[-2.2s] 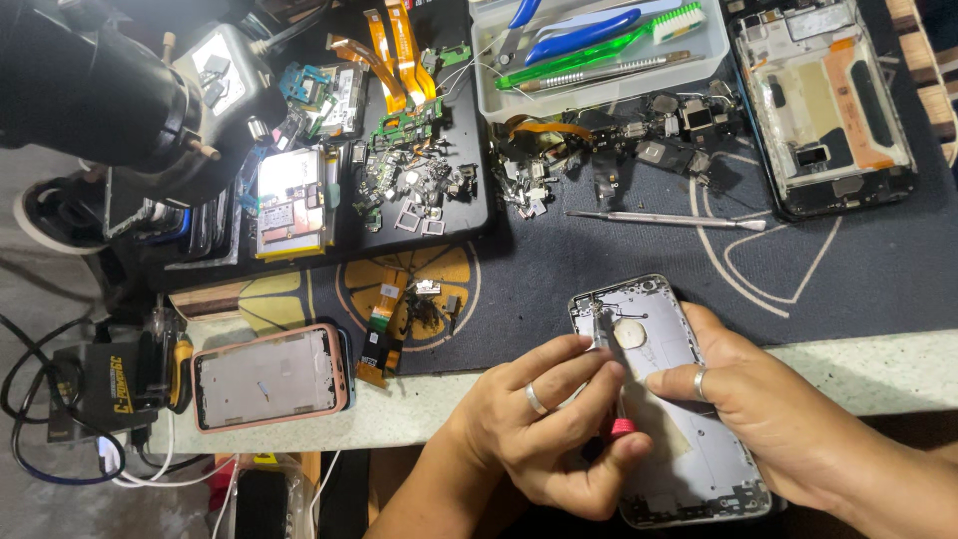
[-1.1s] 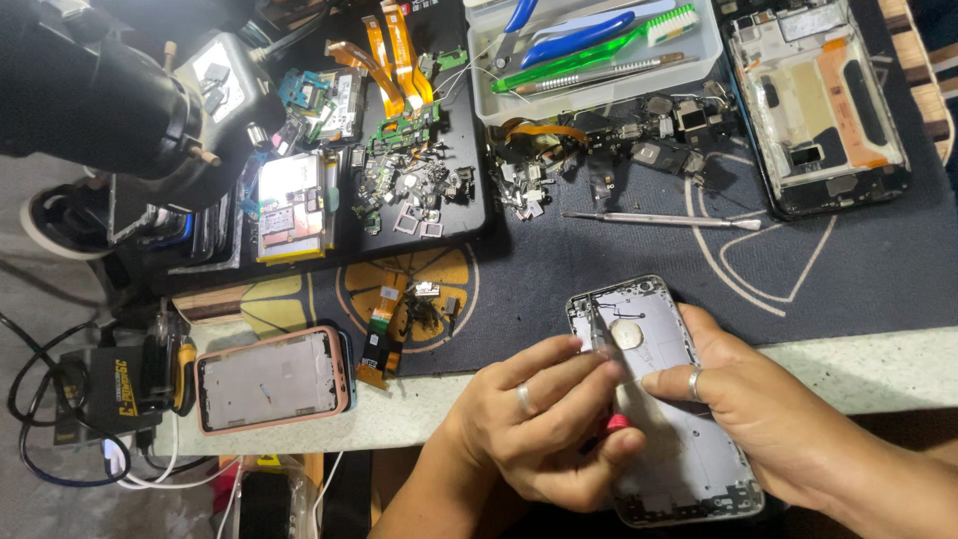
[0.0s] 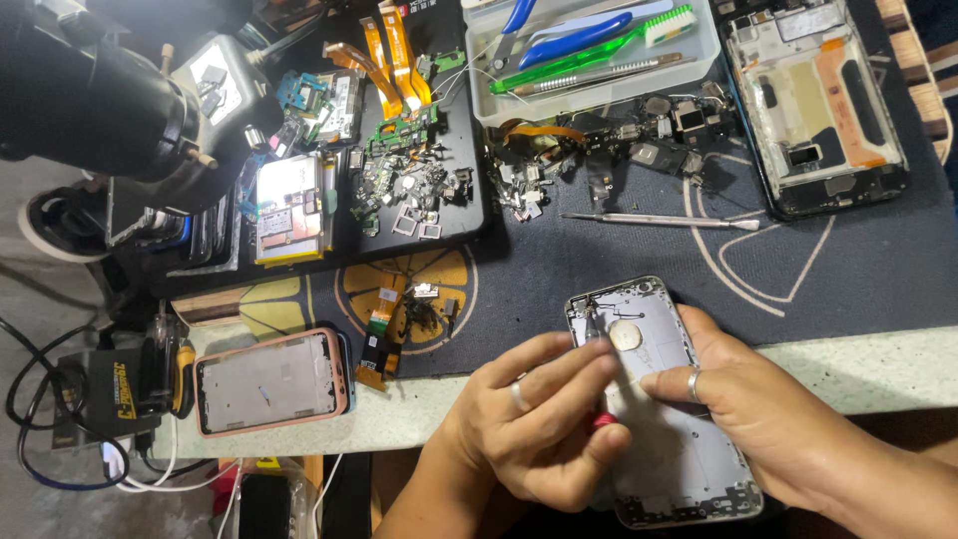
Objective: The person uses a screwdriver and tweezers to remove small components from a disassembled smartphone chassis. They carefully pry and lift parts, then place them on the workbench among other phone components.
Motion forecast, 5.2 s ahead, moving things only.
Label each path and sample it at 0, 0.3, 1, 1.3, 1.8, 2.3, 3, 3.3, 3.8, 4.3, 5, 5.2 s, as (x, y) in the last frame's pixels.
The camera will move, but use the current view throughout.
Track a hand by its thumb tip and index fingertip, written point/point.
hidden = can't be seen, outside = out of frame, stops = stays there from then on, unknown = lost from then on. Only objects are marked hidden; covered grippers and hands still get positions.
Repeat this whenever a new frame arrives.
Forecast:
silver phone back chassis: (663, 403) (666, 401) (662, 403) (665, 403) (671, 381) (649, 328) stops
red-capped precision screwdriver: (599, 371) (591, 364) (581, 362) (568, 359) (491, 324) (465, 301) (512, 322) (532, 330) (470, 337) (464, 347) (540, 317) (544, 324)
tiny metal phone component: hidden hidden hidden (587, 305) (554, 295) (537, 287) (586, 319) (568, 323) (537, 330) (534, 361) (603, 325) (607, 344)
left hand: (602, 413)/(610, 431) (600, 402)/(605, 424) (597, 395)/(595, 411) (588, 356)/(570, 397) (508, 328)/(435, 339) (468, 309)/(391, 308) (504, 328)/(442, 314) (532, 338)/(465, 318) (462, 341)/(401, 330) (444, 348)/(386, 319) (593, 333)/(587, 335) (597, 349)/(587, 350)
right hand: (651, 380)/(635, 315) (653, 376)/(638, 316) (650, 376)/(636, 317) (651, 380)/(632, 325) (651, 363)/(654, 288) (645, 338)/(651, 261) (641, 319)/(636, 295) (618, 335)/(604, 307) (594, 296)/(584, 271) (599, 287)/(605, 272) (615, 337)/(626, 315) (615, 358)/(628, 329)

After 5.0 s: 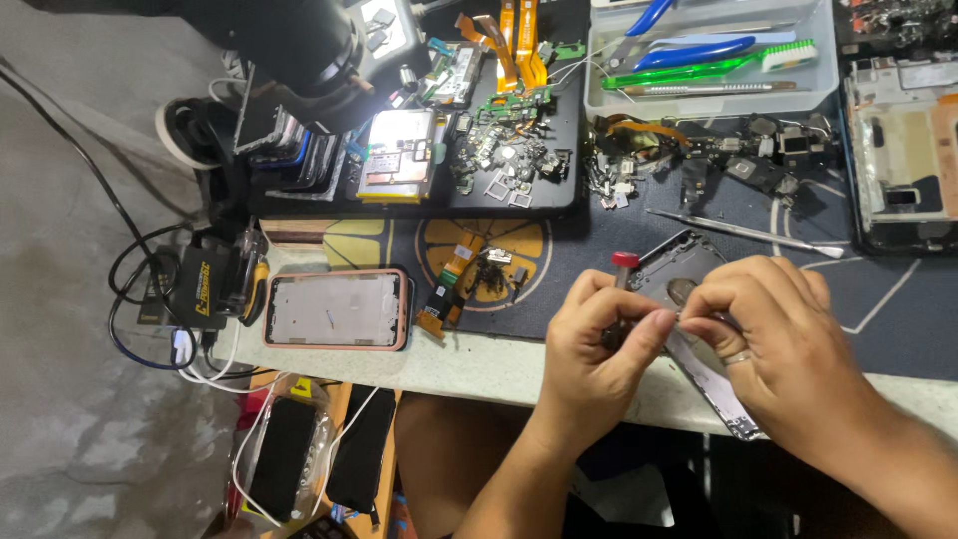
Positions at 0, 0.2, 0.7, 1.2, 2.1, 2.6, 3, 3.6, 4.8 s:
silver phone back chassis: (709, 332) (709, 332) (709, 332) (702, 334) (723, 362) (726, 362) (736, 375) (740, 353) (717, 367)
red-capped precision screwdriver: (620, 296) (622, 302) (458, 266) (585, 262) (589, 269) (590, 267) (589, 269) (592, 273) (595, 276)
left hand: (668, 319)/(661, 321) (669, 334)/(658, 335) (500, 267)/(494, 257) (618, 273)/(610, 271) (619, 289)/(622, 278) (616, 289)/(621, 280) (617, 292)/(623, 283) (613, 301)/(625, 286) (626, 303)/(617, 296)
right hand: (685, 330)/(701, 311) (683, 347)/(703, 322) (709, 372)/(750, 298) (765, 442)/(719, 346) (755, 456)/(766, 358) (752, 456)/(765, 356) (799, 489)/(771, 369) (817, 436)/(812, 344) (765, 388)/(725, 321)

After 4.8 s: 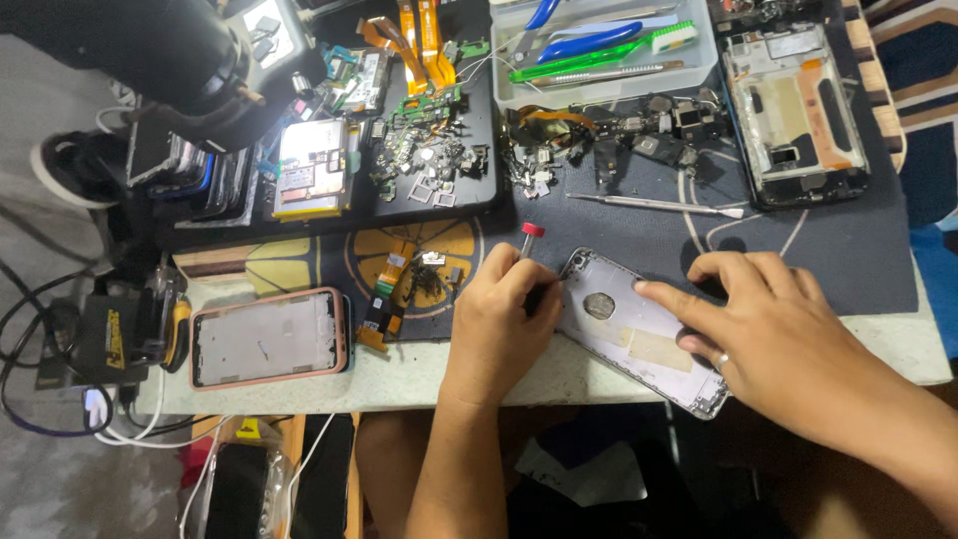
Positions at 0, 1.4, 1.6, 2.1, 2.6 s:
silver phone back chassis: (648, 332) (658, 313) (666, 304) (672, 308) (675, 308)
right hand: (693, 345)/(649, 289) (720, 296)/(738, 283) (744, 276)/(744, 257) (736, 271)/(733, 254) (742, 269)/(733, 259)

